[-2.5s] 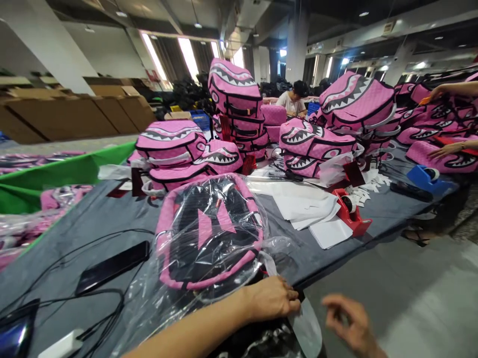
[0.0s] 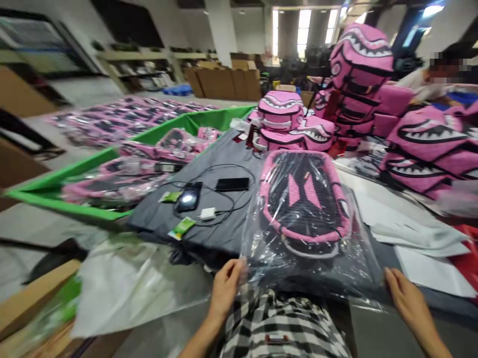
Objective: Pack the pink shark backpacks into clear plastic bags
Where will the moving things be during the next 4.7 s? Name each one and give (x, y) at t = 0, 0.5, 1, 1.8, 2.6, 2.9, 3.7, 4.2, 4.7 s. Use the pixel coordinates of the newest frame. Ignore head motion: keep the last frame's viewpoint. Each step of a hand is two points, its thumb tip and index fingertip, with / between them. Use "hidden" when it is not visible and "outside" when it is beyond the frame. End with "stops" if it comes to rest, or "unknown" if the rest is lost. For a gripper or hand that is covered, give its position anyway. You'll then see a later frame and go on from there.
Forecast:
clear plastic bag: (308, 227) (304, 224) (300, 223) (298, 210) (299, 212) (300, 208) (296, 207) stops
left hand: (245, 257)/(245, 266) (236, 253)/(237, 248) (235, 270)/(245, 261) (292, 242)/(288, 229) (297, 242)/(295, 246) (299, 226)/(294, 232) stops
right hand: (378, 267)/(383, 283) (386, 262)/(384, 273) (393, 291)/(382, 286) (388, 247)/(377, 250) (396, 251)/(381, 253) (387, 241)/(373, 246) outside outside (437, 255)/(442, 275)

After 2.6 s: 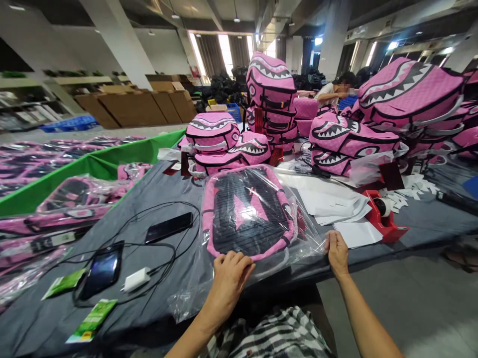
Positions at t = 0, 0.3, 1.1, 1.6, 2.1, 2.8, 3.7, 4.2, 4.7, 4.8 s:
pink shark backpack: (248, 214) (249, 211) (242, 211) (245, 209) (240, 212) (235, 212) (239, 214) (242, 213) (239, 214) (238, 217)
left hand: (252, 263)/(252, 268) (251, 245)/(249, 253) (253, 247)/(249, 257) (253, 247)/(248, 257) (253, 246)/(248, 256) (254, 245)/(252, 253) (223, 257)/(221, 263) stops
right hand: (332, 232)/(326, 237) (325, 227)/(321, 234) (395, 213)/(398, 221) (396, 218)/(401, 224) (354, 224)/(362, 238) (286, 234)/(280, 230) (349, 215)/(347, 212) unknown

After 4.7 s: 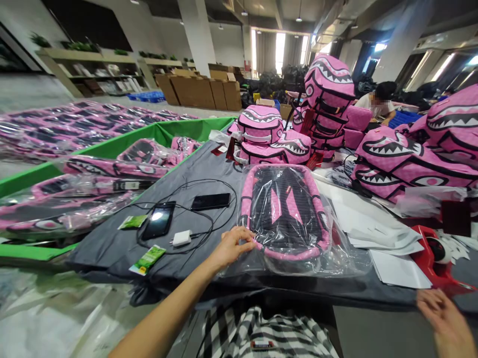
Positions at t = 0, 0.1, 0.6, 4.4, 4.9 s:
pink shark backpack: (284, 212) (284, 214) (280, 207) (184, 144) (184, 144)
clear plastic bag: (286, 222) (287, 224) (280, 214) (184, 144) (184, 144)
pink shark backpack: (409, 159) (409, 159) (409, 159) (277, 234) (272, 223)
left hand: (254, 245)/(253, 249) (255, 246)/(253, 249) (256, 243)/(254, 247) (244, 245)/(235, 225) (237, 175)/(231, 174)
right hand: (416, 271)/(430, 289) (388, 259)/(394, 274) (271, 238)/(275, 229) unknown

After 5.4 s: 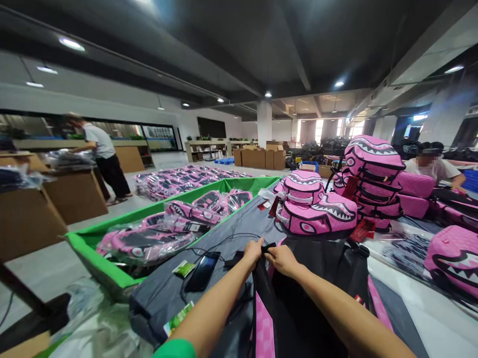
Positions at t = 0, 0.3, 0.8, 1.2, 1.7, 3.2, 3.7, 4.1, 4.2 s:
pink shark backpack: (317, 303) (322, 303) (328, 322) (320, 314) (327, 307) (309, 265) (325, 300) (318, 307) (318, 306)
right hand: (266, 258)/(269, 263) (276, 256)/(273, 263) (282, 253)/(271, 243) (294, 318)/(294, 312) (376, 257)/(385, 266) unknown

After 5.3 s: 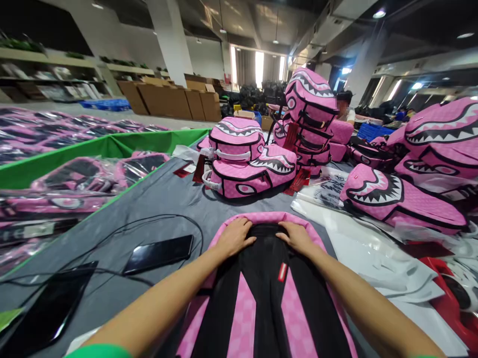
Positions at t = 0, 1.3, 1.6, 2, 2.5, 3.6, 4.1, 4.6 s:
pink shark backpack: (265, 293) (268, 279) (265, 281) (267, 269) (263, 269) (268, 278) (265, 261) (264, 266)
left hand: (254, 236)/(252, 232) (277, 226)/(277, 213) (270, 219)/(271, 209) (279, 318)/(278, 321) (264, 286)/(276, 275) (282, 272)/(284, 246) stops
right hand: (278, 233)/(276, 224) (286, 222)/(281, 211) (262, 268)/(264, 248) (277, 243)/(271, 240) (266, 348)/(267, 344) (304, 216)/(300, 212) (315, 207)/(318, 210) (336, 178)/(336, 182)

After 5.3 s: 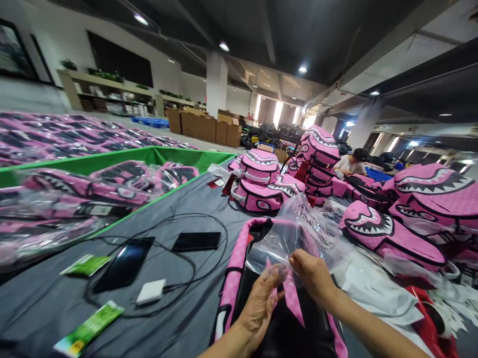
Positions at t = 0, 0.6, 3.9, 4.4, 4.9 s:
pink shark backpack: (280, 293) (280, 293) (274, 305) (279, 303) (281, 267)
clear plastic bag: (295, 237) (298, 250) (276, 289) (280, 298) (281, 278)
left hand: (275, 271)/(284, 264) (266, 275)/(252, 296) (200, 307)/(203, 292) (239, 285)/(236, 275) unknown
right hand: (291, 255)/(291, 264) (295, 260)/(296, 268) (352, 341)/(339, 320) unknown

